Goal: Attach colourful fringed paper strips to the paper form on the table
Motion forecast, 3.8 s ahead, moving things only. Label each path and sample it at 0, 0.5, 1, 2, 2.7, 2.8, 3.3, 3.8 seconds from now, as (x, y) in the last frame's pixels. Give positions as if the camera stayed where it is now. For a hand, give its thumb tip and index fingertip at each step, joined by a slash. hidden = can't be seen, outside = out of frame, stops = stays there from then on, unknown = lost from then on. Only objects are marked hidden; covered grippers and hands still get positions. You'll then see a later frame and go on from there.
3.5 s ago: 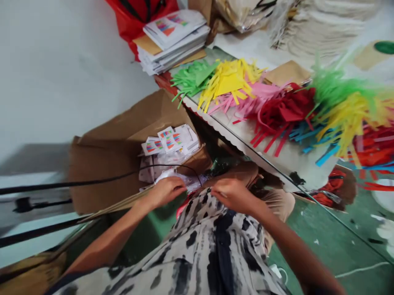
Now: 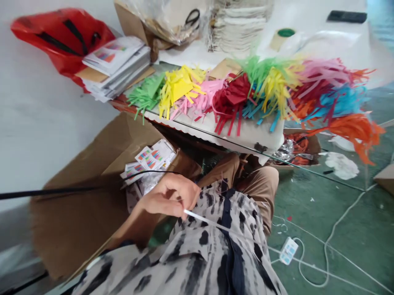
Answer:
white string: (215, 225) (234, 206) (255, 169) (262, 182) (236, 197) (236, 200) (263, 194) (276, 211)
left hand: (188, 208)/(183, 213) outside outside (209, 156)/(212, 149) (240, 167)/(239, 176) (243, 167)/(242, 177) (257, 202)/(252, 209) (259, 210)/(257, 218)

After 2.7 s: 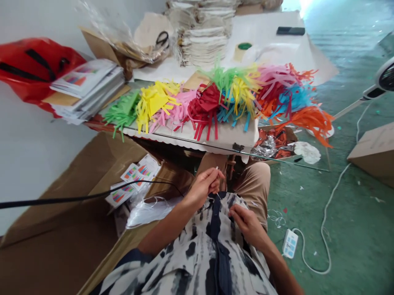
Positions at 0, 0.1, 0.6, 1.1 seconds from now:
white string: (222, 199) (222, 202) (245, 191) (258, 205)
left hand: (219, 169)/(221, 178) (221, 169)/(223, 179) (240, 199)/(238, 208) (244, 207)/(244, 215)
right hand: (230, 212)/(230, 220) (229, 215)/(230, 222) (252, 188)/(241, 185) (275, 188)/(270, 194)

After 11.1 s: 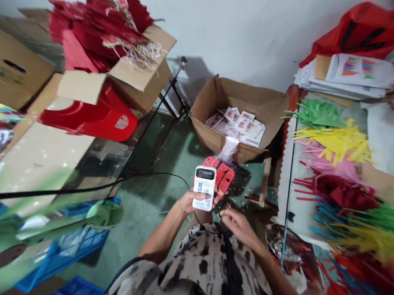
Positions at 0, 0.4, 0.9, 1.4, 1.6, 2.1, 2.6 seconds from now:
white power bank: (204, 188) (206, 221) (184, 210) (184, 221) (180, 219) (177, 219) (181, 225)
black cable: (169, 174) (240, 195) (128, 178) (139, 167) (137, 161) (129, 175) (134, 166)
left hand: (204, 198)/(216, 191) (193, 257)/(220, 225) (172, 241)/(199, 214) (164, 242)/(192, 225) (160, 243)/(189, 228) (158, 244)/(181, 233) (164, 246)/(179, 236)
right hand: (226, 213)/(221, 216) (247, 177)/(231, 174) (213, 228)/(210, 219) (204, 239)/(206, 233) (202, 236)/(204, 234) (197, 234)/(197, 231) (197, 238)/(204, 247)

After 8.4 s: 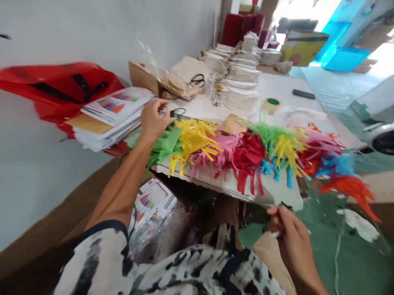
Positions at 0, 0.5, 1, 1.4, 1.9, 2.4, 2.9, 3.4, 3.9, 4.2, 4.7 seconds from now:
white string: hidden (304, 229) (352, 213) (359, 208) (349, 223) (336, 243) (330, 231) (324, 233) (319, 229) (302, 219) (308, 219)
black cable: (177, 111) (146, 181) stops
orange fringed paper strip: hidden hidden (382, 191) (377, 190) outside (335, 237) (321, 237) (316, 248) (301, 233) (297, 235) (303, 232)
left hand: (176, 114)/(171, 107) (308, 236)/(297, 236) (344, 201)/(337, 203) (336, 185)/(332, 183) (371, 190)/(378, 182) (330, 208)/(322, 212) (330, 228)/(312, 219) (320, 220)/(306, 215) (302, 212)/(291, 208) (315, 223)/(299, 214) (311, 220)/(293, 211)

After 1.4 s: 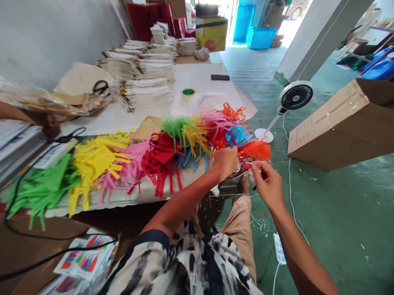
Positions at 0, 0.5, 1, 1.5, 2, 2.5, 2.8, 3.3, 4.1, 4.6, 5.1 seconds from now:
white string: (245, 170) (231, 189) (212, 214) (204, 208) (204, 211) (208, 206) (206, 200) (200, 202) hidden hidden hidden
orange fringed paper strip: (254, 151) (271, 148) (183, 220) (177, 224) (173, 236) (167, 228) (180, 225) (173, 224) (182, 222) (189, 225) (199, 224)
left hand: (235, 157)/(235, 155) (238, 156)/(242, 147) (190, 192)/(194, 195) (193, 209)/(194, 203) (190, 204)/(190, 201) (184, 201)/(186, 198) (192, 207)/(193, 201) (193, 205)/(191, 199) (192, 199)/(194, 199) (199, 201)/(198, 195) (210, 180)/(209, 182)
right hand: (252, 166)/(249, 164) (277, 153)/(273, 140) (203, 209)/(205, 207) (196, 199)/(196, 199) (197, 198)/(195, 197) (201, 207)/(208, 210) (205, 198)/(208, 199) (199, 202)/(201, 205) (203, 201)/(201, 200) (205, 200)/(203, 203) (214, 187)/(211, 188)

